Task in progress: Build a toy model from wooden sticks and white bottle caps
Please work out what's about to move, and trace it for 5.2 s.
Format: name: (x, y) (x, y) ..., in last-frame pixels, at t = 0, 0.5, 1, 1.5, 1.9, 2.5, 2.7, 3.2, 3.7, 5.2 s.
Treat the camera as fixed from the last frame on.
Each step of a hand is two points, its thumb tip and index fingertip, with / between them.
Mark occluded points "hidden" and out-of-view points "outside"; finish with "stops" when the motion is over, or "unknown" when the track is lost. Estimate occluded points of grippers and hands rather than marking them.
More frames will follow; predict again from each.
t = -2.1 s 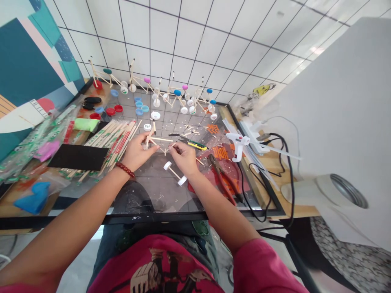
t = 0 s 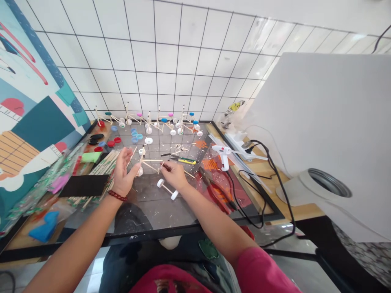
wooden stick bike frame with white cap wheel: (150, 164) (149, 164) (150, 164) (153, 169) (154, 170) (155, 171) (155, 171) (155, 173) (149, 165) (149, 164)
left hand: (140, 163)/(127, 147) (136, 164)/(130, 151) (161, 149)/(161, 151) (165, 163)/(160, 162) (162, 161)/(161, 163) (162, 160)/(161, 162) (162, 159)/(161, 161) (164, 162)/(162, 161) (126, 167)/(126, 158) (147, 176)/(144, 157)
right hand: (161, 168)/(158, 168) (163, 170)/(158, 171) (161, 167)/(157, 167) (162, 166)/(164, 173) (161, 167)/(160, 172) stops

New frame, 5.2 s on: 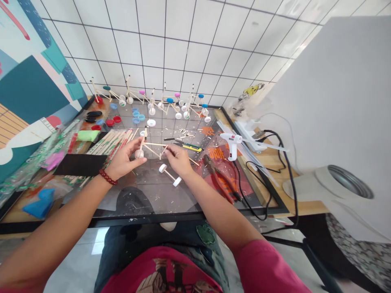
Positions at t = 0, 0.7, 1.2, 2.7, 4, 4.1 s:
left hand: (148, 160)/(145, 139) (149, 159)/(147, 143) (149, 160)/(145, 139) (149, 161)/(149, 143) (151, 157)/(149, 142) (160, 156)/(155, 142)

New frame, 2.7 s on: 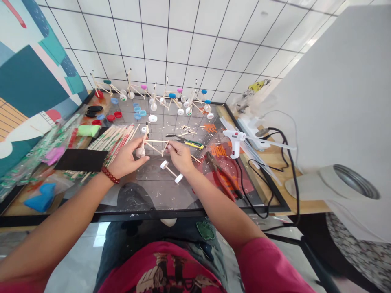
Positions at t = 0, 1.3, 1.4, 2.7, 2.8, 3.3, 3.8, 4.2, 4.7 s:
left hand: (150, 157)/(150, 139) (153, 153)/(150, 138) (161, 153)/(156, 138) (164, 148)/(159, 143) stops

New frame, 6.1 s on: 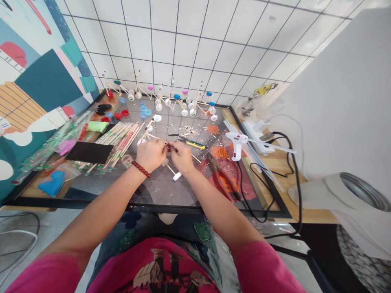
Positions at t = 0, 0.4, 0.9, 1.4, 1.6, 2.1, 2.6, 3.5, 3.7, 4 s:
white hot glue gun: (238, 141) (238, 141) (238, 141) (238, 141) (238, 141) (235, 139) (227, 131) (188, 142) stops
right hand: (171, 148)/(162, 145) (170, 147)/(163, 143) (170, 146)/(163, 143) (201, 143)/(196, 136) (224, 155)/(219, 152) (226, 145)/(230, 147) (218, 138)/(217, 137) (184, 151)/(182, 144) stops

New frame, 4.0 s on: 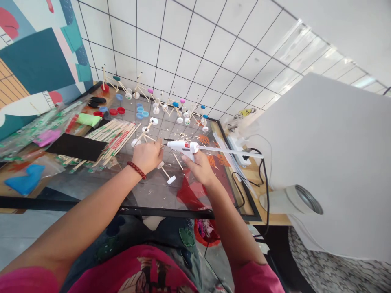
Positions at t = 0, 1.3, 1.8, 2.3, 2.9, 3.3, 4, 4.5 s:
white hot glue gun: (185, 148) (190, 146) (212, 148) (227, 151) (225, 154) stops
left hand: (161, 150)/(160, 142) (161, 148)/(158, 140) (160, 149)/(158, 142) (161, 149)/(159, 138) (159, 153)/(158, 137) (153, 149)/(155, 139) (156, 146)/(156, 144) (156, 145)/(155, 143)
right hand: (181, 156)/(178, 148) (183, 154)/(181, 150) (212, 148)/(203, 153) (220, 150)/(219, 148) (211, 166)/(207, 167) (167, 152)/(163, 149) (160, 150)/(158, 152) (159, 150)/(157, 152)

